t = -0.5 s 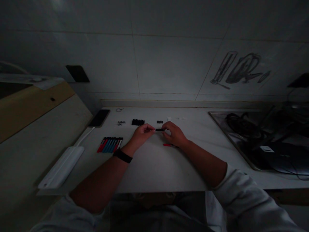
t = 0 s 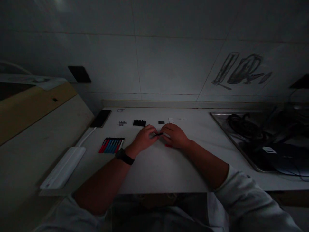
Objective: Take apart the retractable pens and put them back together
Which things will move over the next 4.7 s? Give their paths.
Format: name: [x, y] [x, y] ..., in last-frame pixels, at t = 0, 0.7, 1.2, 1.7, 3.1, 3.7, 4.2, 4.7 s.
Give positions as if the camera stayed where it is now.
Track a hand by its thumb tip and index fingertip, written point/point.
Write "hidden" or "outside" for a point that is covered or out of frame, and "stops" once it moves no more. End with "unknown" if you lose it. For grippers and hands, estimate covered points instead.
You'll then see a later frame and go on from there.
black pen grip with metal tip: [159, 134] [157, 128] stops
small pen spring: hidden hidden [164, 122] [161, 118] [156, 122] hidden hidden hidden
left hand: [159, 135]/[159, 134] [156, 130]/[156, 129] [155, 130]/[156, 130] [155, 129]/[155, 129] [155, 128]/[156, 129] [155, 129]/[155, 127] stops
right hand: [162, 136]/[160, 133] [166, 122]/[167, 120] [165, 123]/[165, 121] [163, 118]/[163, 117] [158, 124]/[157, 123] [170, 110]/[169, 110] unknown

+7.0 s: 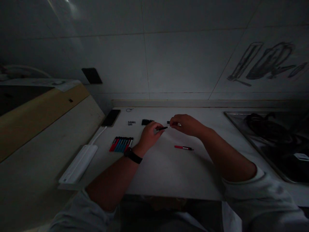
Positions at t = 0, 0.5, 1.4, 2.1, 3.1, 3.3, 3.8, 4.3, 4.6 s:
red pen barrel with black clip: [183, 148] [183, 148] [183, 148] [177, 131] [171, 126] [172, 126] [171, 128] [175, 132] [175, 133]
white ink refill: [172, 126] [171, 122] [167, 122] [165, 119] [165, 126] hidden hidden hidden hidden
right hand: [172, 126]/[170, 127] [174, 122]/[172, 122] [181, 117]/[182, 118] [174, 130]/[174, 130] [170, 126]/[169, 126] [169, 127]/[169, 126] [169, 129]/[168, 128] [171, 133]/[170, 132] [172, 133]/[171, 132]

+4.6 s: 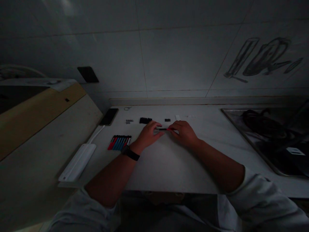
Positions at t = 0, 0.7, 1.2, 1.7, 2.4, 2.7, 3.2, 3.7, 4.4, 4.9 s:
black pen grip with metal tip: [163, 130] [162, 130] [162, 130] [158, 126] [181, 130] [185, 128] [196, 122] [217, 115] hidden hidden
red pen barrel with black clip: [172, 130] [171, 130] [171, 130] [169, 122] [184, 118] [188, 117] [201, 111] [221, 105] [227, 123] hidden
left hand: [163, 132]/[162, 128] [162, 132]/[162, 128] [162, 131]/[162, 130] [159, 126]/[159, 126] [164, 129]/[165, 128] [163, 129]/[165, 128] [164, 132]/[165, 132] stops
right hand: [170, 131]/[168, 130] [169, 131]/[168, 130] [169, 132]/[168, 131] [174, 125]/[174, 118] [185, 115]/[188, 110] [190, 112]/[192, 109] [203, 106]/[205, 103] [224, 99]/[227, 96] [225, 119]/[224, 119] unknown

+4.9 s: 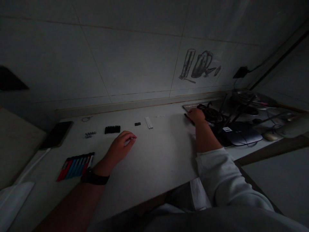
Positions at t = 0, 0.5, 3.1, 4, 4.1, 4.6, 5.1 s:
white pen barrel with black clip: [90, 161] [90, 161] [90, 161] [90, 161] [90, 161] [95, 158] [131, 147]
left hand: [134, 139]/[136, 139] [134, 138]/[136, 139] [135, 139]/[137, 140] [86, 133]/[86, 131] [84, 144]/[83, 142] [99, 162]/[93, 158] [129, 149]/[130, 149]

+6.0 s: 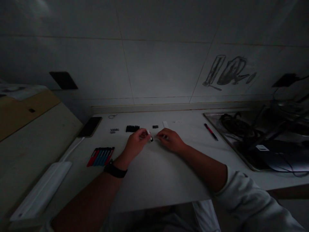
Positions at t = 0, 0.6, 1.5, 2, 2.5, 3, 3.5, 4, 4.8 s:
white pen barrel with black clip: [150, 135] [148, 133] [150, 135] [147, 132] [151, 136] [151, 133] [145, 130] [147, 131] [152, 134]
left hand: [152, 136]/[150, 136] [150, 132]/[147, 133] [151, 133]/[148, 135] [148, 131]/[146, 133] [153, 135]/[151, 137] [153, 136]/[152, 134] [147, 130]/[145, 129] [149, 131]/[149, 131] [153, 134]/[153, 134]
right hand: [159, 138]/[157, 138] [158, 140]/[157, 141] [158, 141]/[157, 140] [163, 141]/[157, 136] [159, 139]/[158, 140] [157, 140]/[158, 141] [161, 135]/[159, 130] [197, 109]/[198, 106] [184, 122]/[184, 118]

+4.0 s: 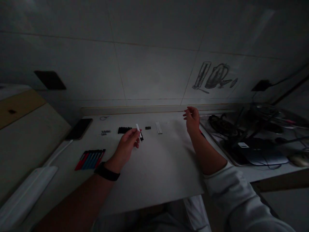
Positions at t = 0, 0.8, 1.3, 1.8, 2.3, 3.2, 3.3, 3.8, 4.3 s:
white pen barrel with black clip: [140, 132] [144, 135] [144, 135] [144, 132] [143, 132] [155, 149] [154, 157] stops
small white pen clicker piece: hidden [176, 121] [176, 120] [143, 123] [143, 129] hidden hidden hidden hidden
left hand: [141, 132]/[141, 132] [145, 135]/[145, 135] [144, 135]/[145, 135] [143, 135]/[144, 133] [143, 136]/[144, 133] [118, 120]/[118, 117] [110, 121]/[110, 118] [105, 134]/[106, 130] [107, 133]/[108, 132]
right hand: [187, 111]/[188, 108] [176, 123]/[175, 120] [177, 118]/[178, 118] [145, 122]/[143, 123] [145, 129]/[143, 129] [147, 147]/[145, 148] [148, 154]/[146, 155] [142, 156]/[138, 151] [143, 137]/[139, 136]

